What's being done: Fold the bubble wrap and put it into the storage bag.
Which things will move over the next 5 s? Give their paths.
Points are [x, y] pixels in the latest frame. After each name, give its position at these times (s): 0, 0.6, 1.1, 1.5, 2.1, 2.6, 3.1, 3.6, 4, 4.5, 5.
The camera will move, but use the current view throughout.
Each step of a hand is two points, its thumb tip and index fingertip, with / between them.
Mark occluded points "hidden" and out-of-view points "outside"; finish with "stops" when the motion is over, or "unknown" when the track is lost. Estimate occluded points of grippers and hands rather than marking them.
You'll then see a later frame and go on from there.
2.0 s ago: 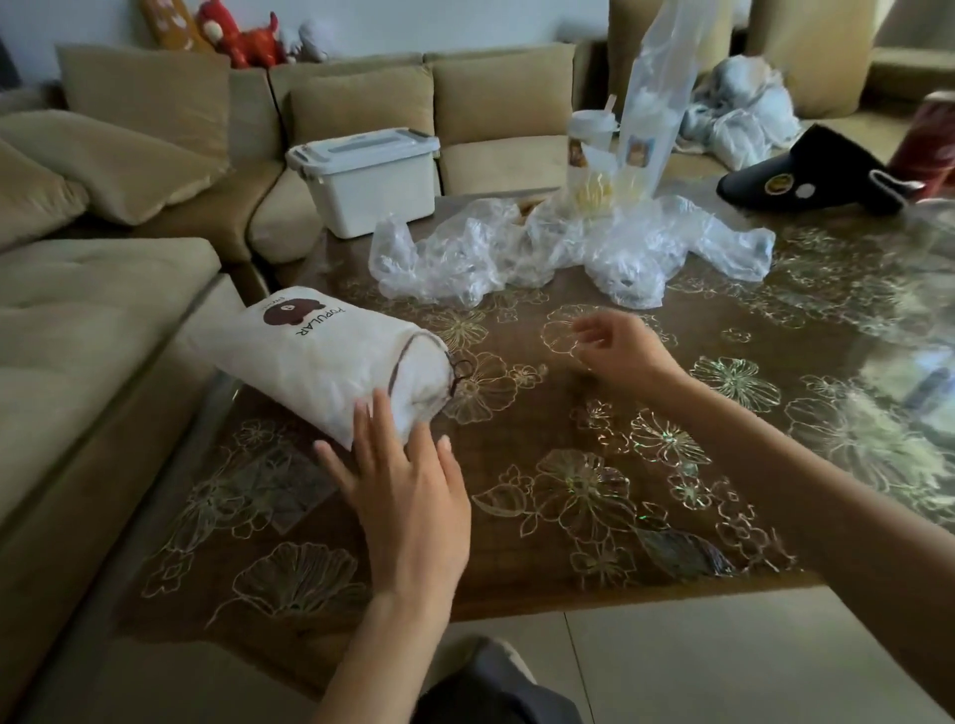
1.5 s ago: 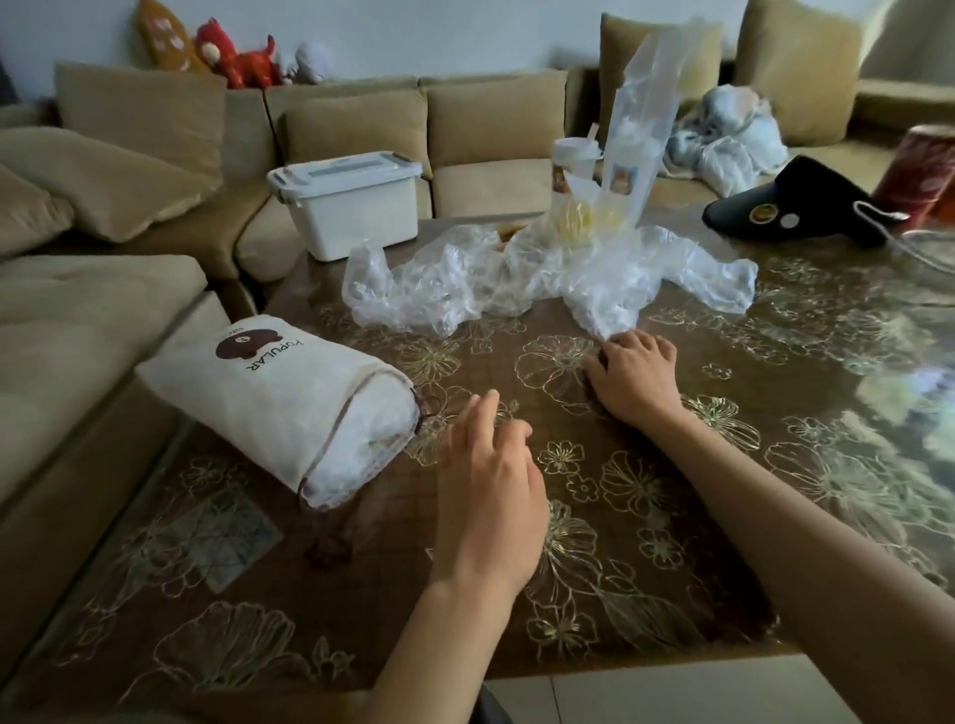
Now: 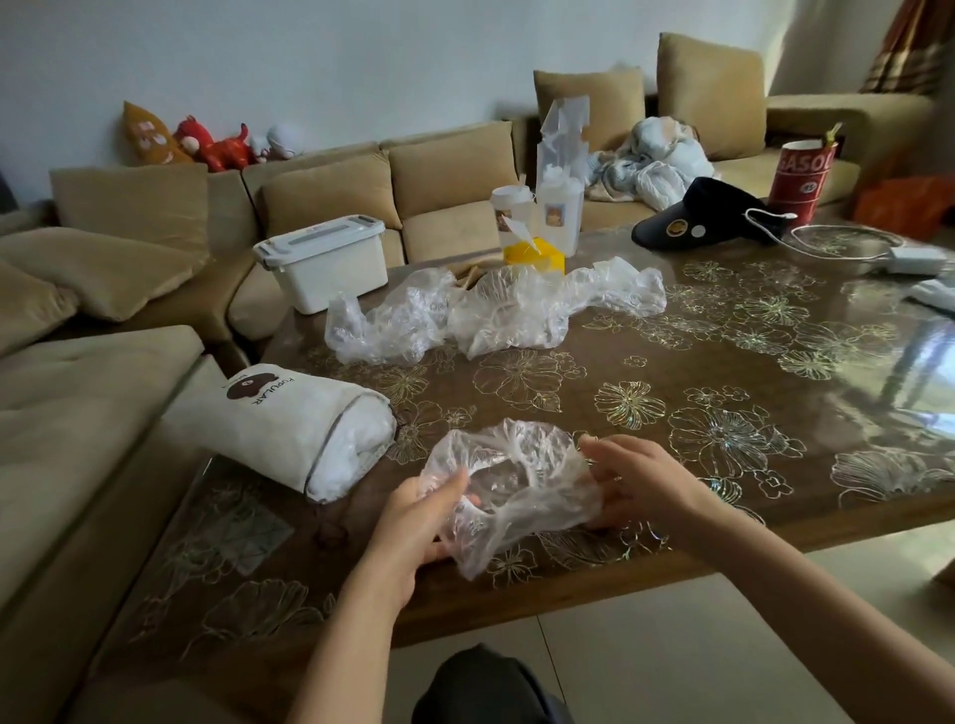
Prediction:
clear elastic-rimmed plastic cover: [507, 490] [533, 471] [542, 512] [560, 506] [525, 482] [519, 423] [546, 498] [534, 505] [533, 504] [530, 490] [534, 480]
left hand: [472, 469]/[465, 474] [409, 446]/[401, 437] [551, 556]/[496, 447] [572, 531]/[522, 437] [530, 506]/[546, 455] [443, 468]/[461, 432] [498, 450]/[503, 407] [532, 503]/[482, 439] [551, 593]/[513, 481] [508, 543]/[526, 512] [467, 518]/[477, 496]
right hand: [573, 447]/[569, 466] [587, 483]/[595, 441] [546, 489]/[534, 432] [591, 504]/[569, 433] [588, 519]/[565, 468] [594, 422]/[588, 415] [564, 452]/[538, 425] [562, 491]/[540, 426] [603, 591]/[562, 510] [600, 526]/[577, 519] [607, 528]/[583, 509]

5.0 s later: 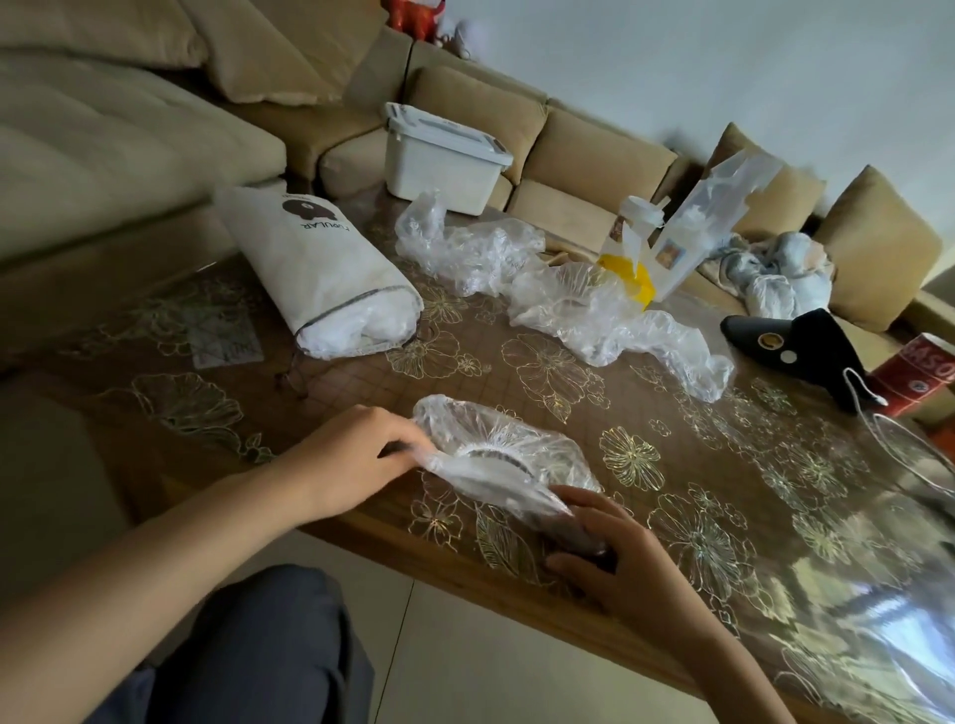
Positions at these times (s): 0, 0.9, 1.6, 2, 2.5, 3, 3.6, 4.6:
clear elastic-rimmed plastic cover: [504, 466] [486, 445] [502, 438] [502, 438] [527, 455] [515, 414] [465, 473] [474, 458]
left hand: [425, 455]/[447, 443] [430, 390]/[411, 408] [514, 444]/[495, 386] [503, 442]/[491, 389] [532, 430]/[530, 393] [538, 370]/[523, 374] [481, 396]/[457, 404] [474, 405]/[482, 410]
right hand: [545, 553]/[535, 521] [562, 425]/[576, 461] [516, 472]/[510, 412] [517, 480]/[538, 412] [606, 464]/[593, 444] [614, 463]/[611, 446] [485, 407]/[496, 418] [527, 472]/[490, 394]

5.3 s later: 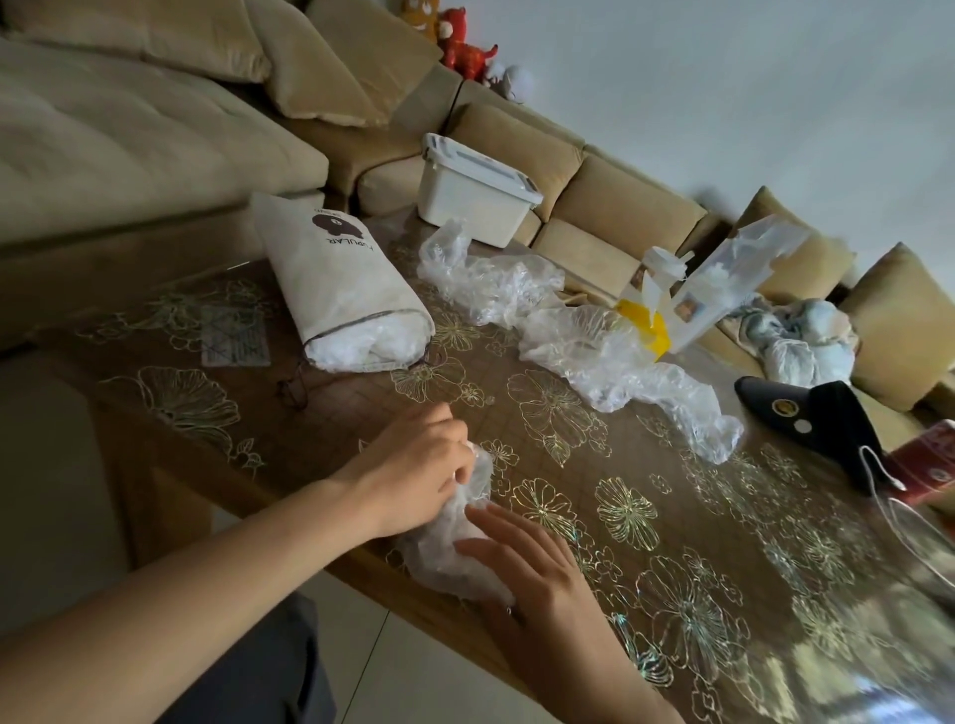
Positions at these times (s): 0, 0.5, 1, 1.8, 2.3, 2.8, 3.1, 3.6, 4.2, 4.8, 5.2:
clear elastic-rimmed plastic cover: [452, 530] [452, 500] [458, 494] [458, 489] [463, 476] [462, 466] [447, 458] [460, 449] [432, 498] [413, 431] [387, 422]
left hand: [463, 466]/[474, 473] [503, 448]/[446, 488] [465, 481]/[419, 503] [451, 495]/[460, 483] [463, 520]/[454, 491] [450, 439]/[457, 431] [437, 423]/[426, 403] [456, 405]/[439, 426] [433, 435]/[423, 444] [426, 371]/[451, 376] [414, 359]/[436, 366]
right hand: [468, 592]/[449, 547] [476, 497]/[459, 500] [477, 487]/[479, 479] [482, 554]/[459, 513] [483, 505]/[465, 484] [466, 450]/[461, 453] [459, 432]/[472, 451] [519, 418]/[515, 412] [431, 514]/[437, 527] [398, 453]/[404, 472] [400, 411]/[392, 407]

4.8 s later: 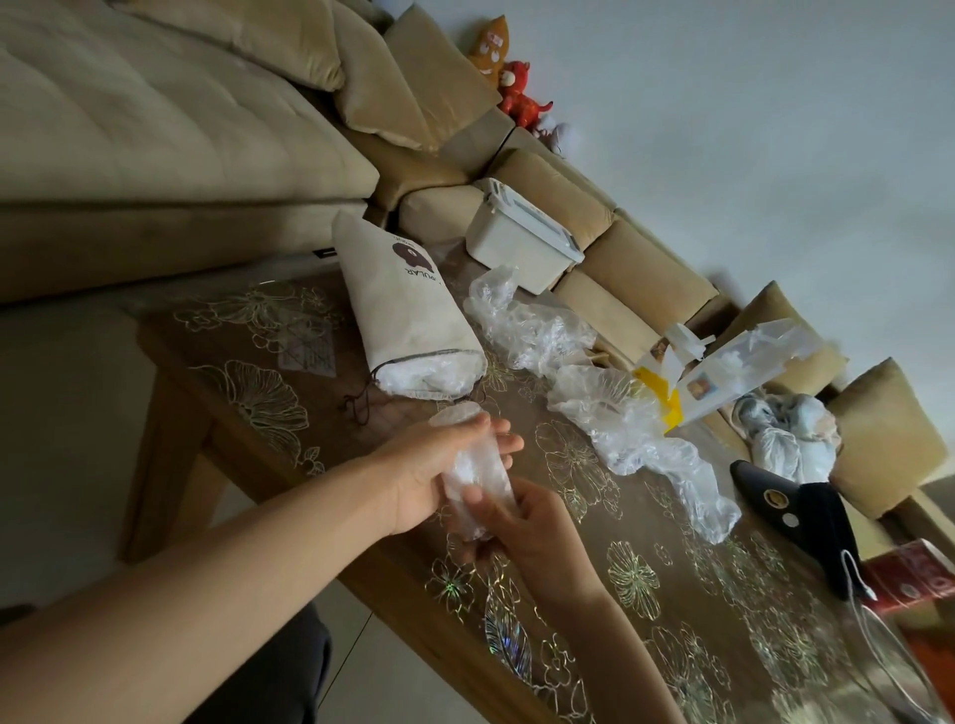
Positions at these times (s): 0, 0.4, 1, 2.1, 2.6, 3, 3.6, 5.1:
clear elastic-rimmed plastic cover: [475, 470] [454, 459] [446, 419] hidden hidden hidden hidden hidden
clear elastic-rimmed plastic cover: [606, 417] [606, 417] [606, 417] [606, 417] [606, 417] [598, 400] [530, 527] [528, 531]
left hand: [494, 417]/[515, 426] [489, 404]/[508, 416] [401, 387]/[428, 352] [377, 371]/[422, 312] [390, 404]/[405, 386] [511, 418]/[534, 406] [565, 524]/[571, 481] [558, 542]/[558, 466]
right hand: [463, 491]/[458, 507] [479, 454]/[456, 444] [451, 416]/[448, 422] [417, 344]/[399, 337] [492, 425]/[486, 410] [581, 445]/[594, 410] [619, 583]/[612, 564] [557, 533]/[565, 484]

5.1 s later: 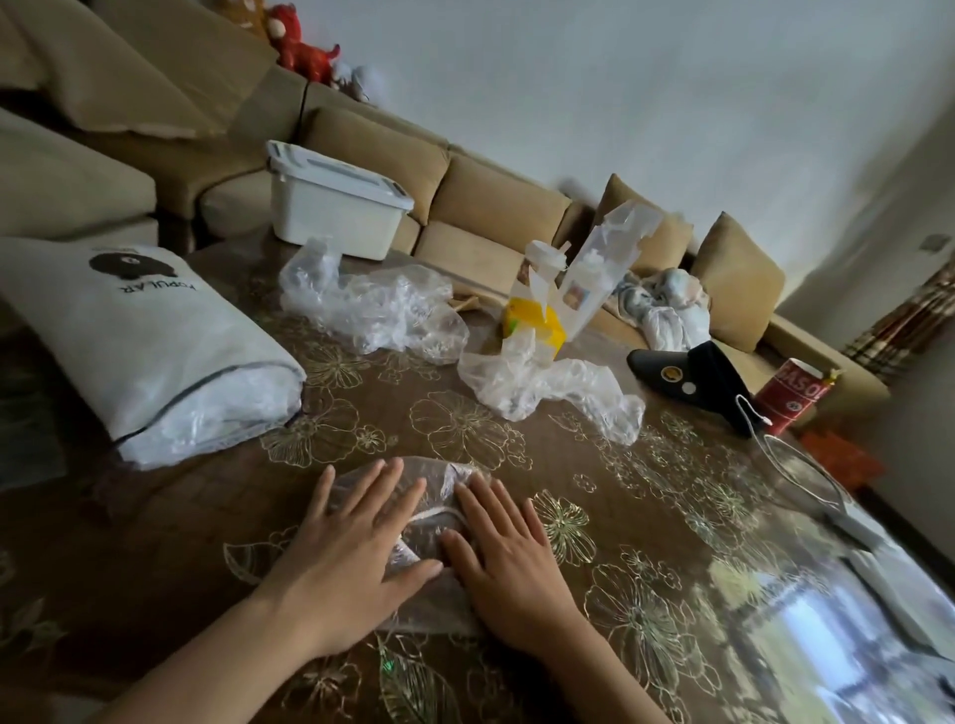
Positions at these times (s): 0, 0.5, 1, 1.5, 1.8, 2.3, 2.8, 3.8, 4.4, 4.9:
clear elastic-rimmed plastic cover: [425, 540] [449, 563] [429, 543] [435, 586] [432, 549] [411, 550] [398, 553] [396, 553] [422, 560] [428, 498]
left hand: [431, 569]/[429, 454] [429, 618]/[426, 608] [423, 650]/[421, 529] [358, 570]/[365, 591] [349, 485]/[337, 539] [335, 482]/[308, 507] [447, 503]/[449, 457] [443, 525]/[420, 473] [415, 483]/[408, 436] [407, 458]/[394, 469]
right hand: [449, 536]/[454, 466] [574, 514]/[547, 504] [498, 566]/[484, 548] [503, 627]/[490, 611] [507, 518]/[502, 556] [497, 496]/[519, 526] [457, 524]/[447, 477] [461, 579]/[468, 489] [547, 542]/[534, 520] [571, 547]/[557, 523]

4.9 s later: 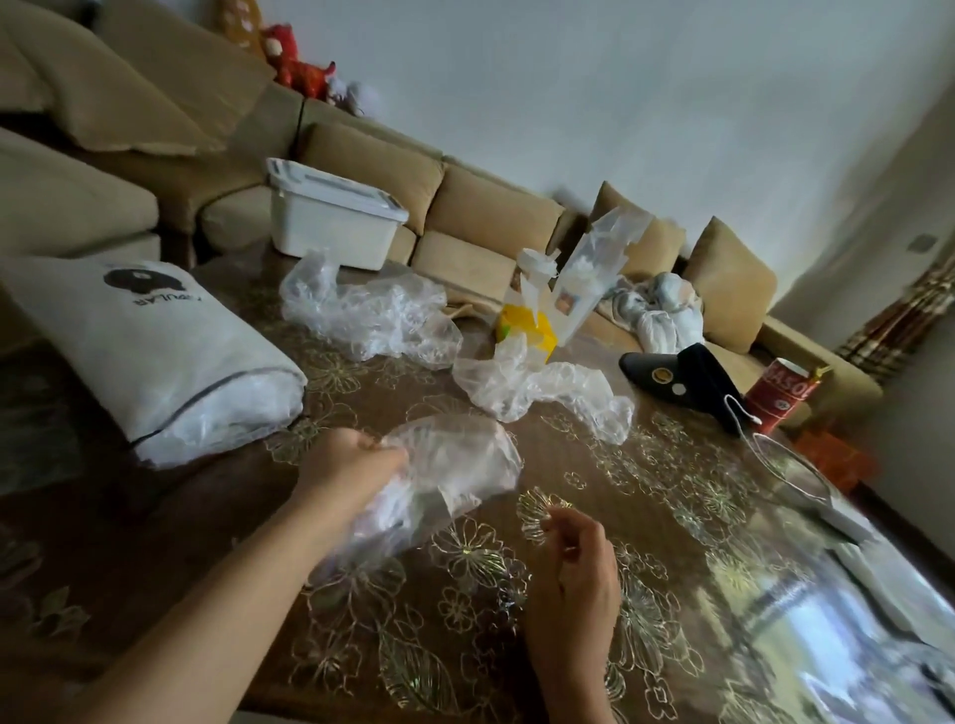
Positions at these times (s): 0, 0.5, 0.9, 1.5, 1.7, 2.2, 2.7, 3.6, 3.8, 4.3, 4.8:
clear elastic-rimmed plastic cover: [421, 488] [362, 495] [377, 543] [369, 505] [370, 504] [366, 504] [367, 512] [412, 539] [522, 567] [577, 619] [584, 627]
left hand: [402, 454]/[389, 464] [348, 511]/[341, 504] [331, 491]/[328, 433] [363, 570]/[327, 571] [349, 525]/[294, 574] [351, 530]/[323, 519] [354, 465]/[314, 471] [424, 478]/[429, 473] [521, 507]/[521, 504] [585, 519]/[614, 531] [602, 592]/[610, 581]
right hand: [555, 531]/[543, 511] [426, 612]/[460, 506] [402, 628]/[379, 583] [387, 540]/[392, 580] [389, 527]/[398, 541] [393, 541]/[385, 516] [423, 506]/[428, 480] [450, 488]/[463, 479] [554, 516]/[562, 499] [620, 590]/[598, 571] [609, 715]/[590, 616]

